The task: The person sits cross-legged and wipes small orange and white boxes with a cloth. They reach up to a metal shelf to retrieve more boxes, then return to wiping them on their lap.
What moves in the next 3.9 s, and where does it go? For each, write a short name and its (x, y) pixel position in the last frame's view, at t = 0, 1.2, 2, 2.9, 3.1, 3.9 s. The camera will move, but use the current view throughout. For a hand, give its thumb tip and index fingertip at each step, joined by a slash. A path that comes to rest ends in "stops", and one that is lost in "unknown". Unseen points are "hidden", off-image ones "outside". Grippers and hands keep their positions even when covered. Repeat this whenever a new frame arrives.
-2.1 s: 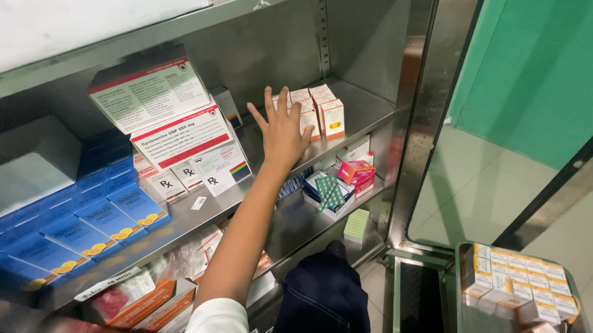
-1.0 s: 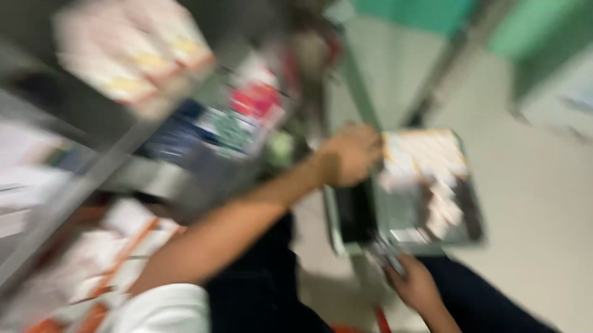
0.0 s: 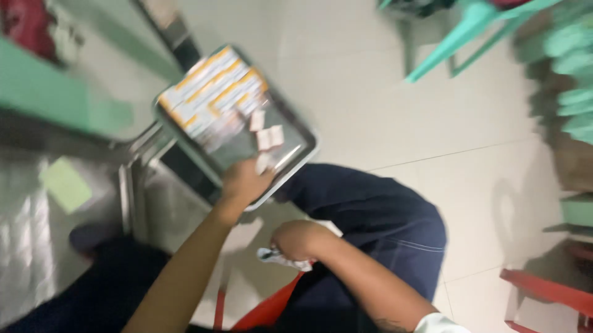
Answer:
small orange and white box: (265, 164) (318, 287) (370, 288) (367, 286) (370, 281) (374, 281)
grey checked cloth: (280, 257) (343, 271) (396, 294) (394, 283) (385, 297) (385, 299)
left hand: (272, 169)/(261, 171) (322, 252)/(330, 245) (373, 262)/(383, 258) (372, 256)/(378, 251) stops
right hand: (284, 251)/(282, 248) (335, 278)/(333, 258) (393, 301)/(382, 284) (395, 290)/(385, 278) (386, 301)/(374, 289) (381, 303)/(372, 295)

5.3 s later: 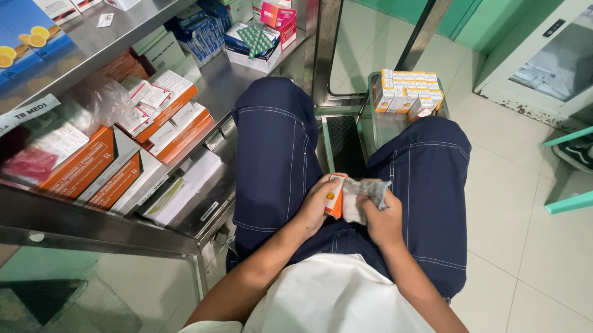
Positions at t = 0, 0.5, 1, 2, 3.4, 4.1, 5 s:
small orange and white box: (335, 195) (335, 194) (335, 195) (337, 201) (382, 183) (347, 194) (335, 193)
grey checked cloth: (363, 197) (360, 198) (362, 198) (362, 199) (401, 192) (370, 199) (362, 195)
left hand: (336, 180)/(343, 175) (337, 180)/(344, 175) (337, 180)/(344, 174) (342, 185)/(332, 181) (320, 245)/(319, 254) (346, 188)/(350, 177) (342, 177)/(348, 186)
right hand: (359, 201)/(356, 194) (353, 200)/(351, 194) (353, 199)/(352, 193) (344, 209)/(350, 175) (413, 183)/(384, 174) (353, 203)/(360, 171) (351, 190)/(352, 178)

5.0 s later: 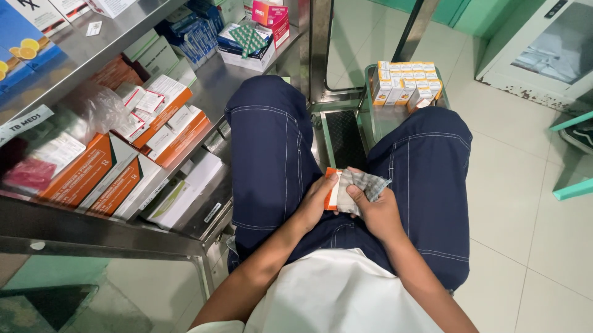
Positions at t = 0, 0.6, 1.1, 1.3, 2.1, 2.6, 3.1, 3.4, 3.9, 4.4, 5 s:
grey checked cloth: (359, 190) (359, 189) (348, 207) (363, 186) (347, 206) (364, 184) (348, 200) (367, 181) stops
left hand: (338, 172)/(345, 181) (335, 175)/(345, 166) (327, 171)/(342, 166) (332, 173)/(346, 171) (325, 168)/(341, 163) (334, 173)/(347, 171) (330, 169)/(343, 164) (337, 174)/(349, 173) (334, 173)/(345, 170) stops
right hand: (348, 185)/(348, 173) (353, 192)/(347, 174) (340, 215)/(330, 203) (357, 197)/(348, 181) (340, 217)/(329, 207) (359, 194)/(352, 183) (343, 211)/(332, 202) (358, 185)/(356, 169) (358, 187)/(355, 171) (354, 186)/(353, 180) (349, 185)/(353, 182)

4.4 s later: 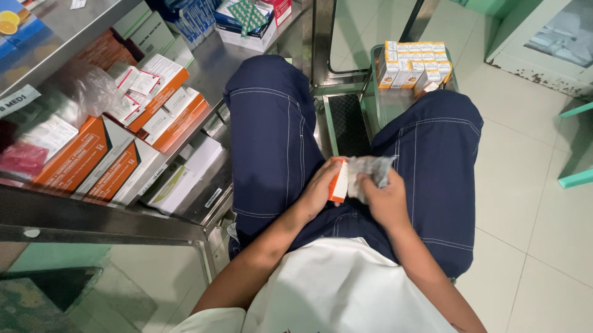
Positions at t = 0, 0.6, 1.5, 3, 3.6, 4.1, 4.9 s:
grey checked cloth: (369, 174) (368, 173) (355, 184) (364, 180) (368, 177) stops
left hand: (337, 163)/(348, 159) (338, 161)/(349, 159) (334, 160)/(347, 155) (335, 156)/(344, 148) (343, 162)/(345, 152) (338, 156)/(352, 153) (336, 158)/(347, 153)
right hand: (358, 177)/(358, 170) (353, 176)/(357, 172) (342, 188)/(343, 178) (353, 184)/(354, 175) (356, 179)/(359, 167) (354, 174)/(356, 166) (357, 183)/(359, 171)

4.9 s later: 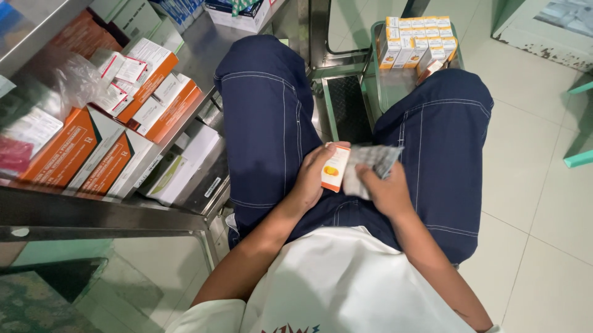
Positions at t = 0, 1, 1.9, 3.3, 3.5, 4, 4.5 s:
small orange and white box: (335, 167) (337, 169) (335, 162) (336, 166) (338, 167) (331, 164) (325, 156)
grey checked cloth: (371, 167) (369, 165) (358, 173) (362, 173) (366, 167) (354, 180) (352, 182)
left hand: (334, 147)/(346, 141) (343, 149)/(349, 139) (325, 141)/(340, 135) (344, 149)/(345, 139) (344, 148)/(349, 139) (334, 142)/(345, 134) (314, 137)/(327, 128)
right hand: (357, 172)/(359, 160) (358, 168)/(356, 159) (353, 180)/(352, 172) (353, 178)/(355, 176) (353, 170)/(355, 168) (351, 189)/(348, 188) (347, 190)/(342, 189)

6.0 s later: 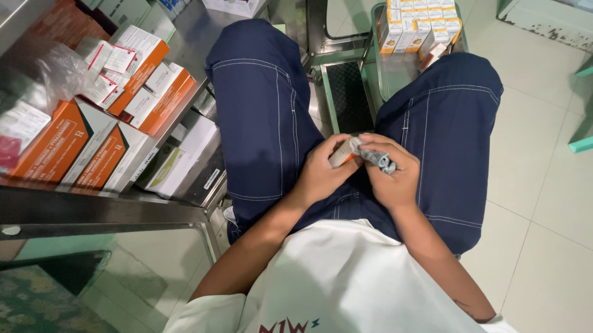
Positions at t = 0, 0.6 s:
grey checked cloth: (373, 156) (389, 155)
left hand: (363, 162)/(355, 138) (349, 147)/(336, 128)
right hand: (362, 155)/(360, 151) (387, 156)/(381, 146)

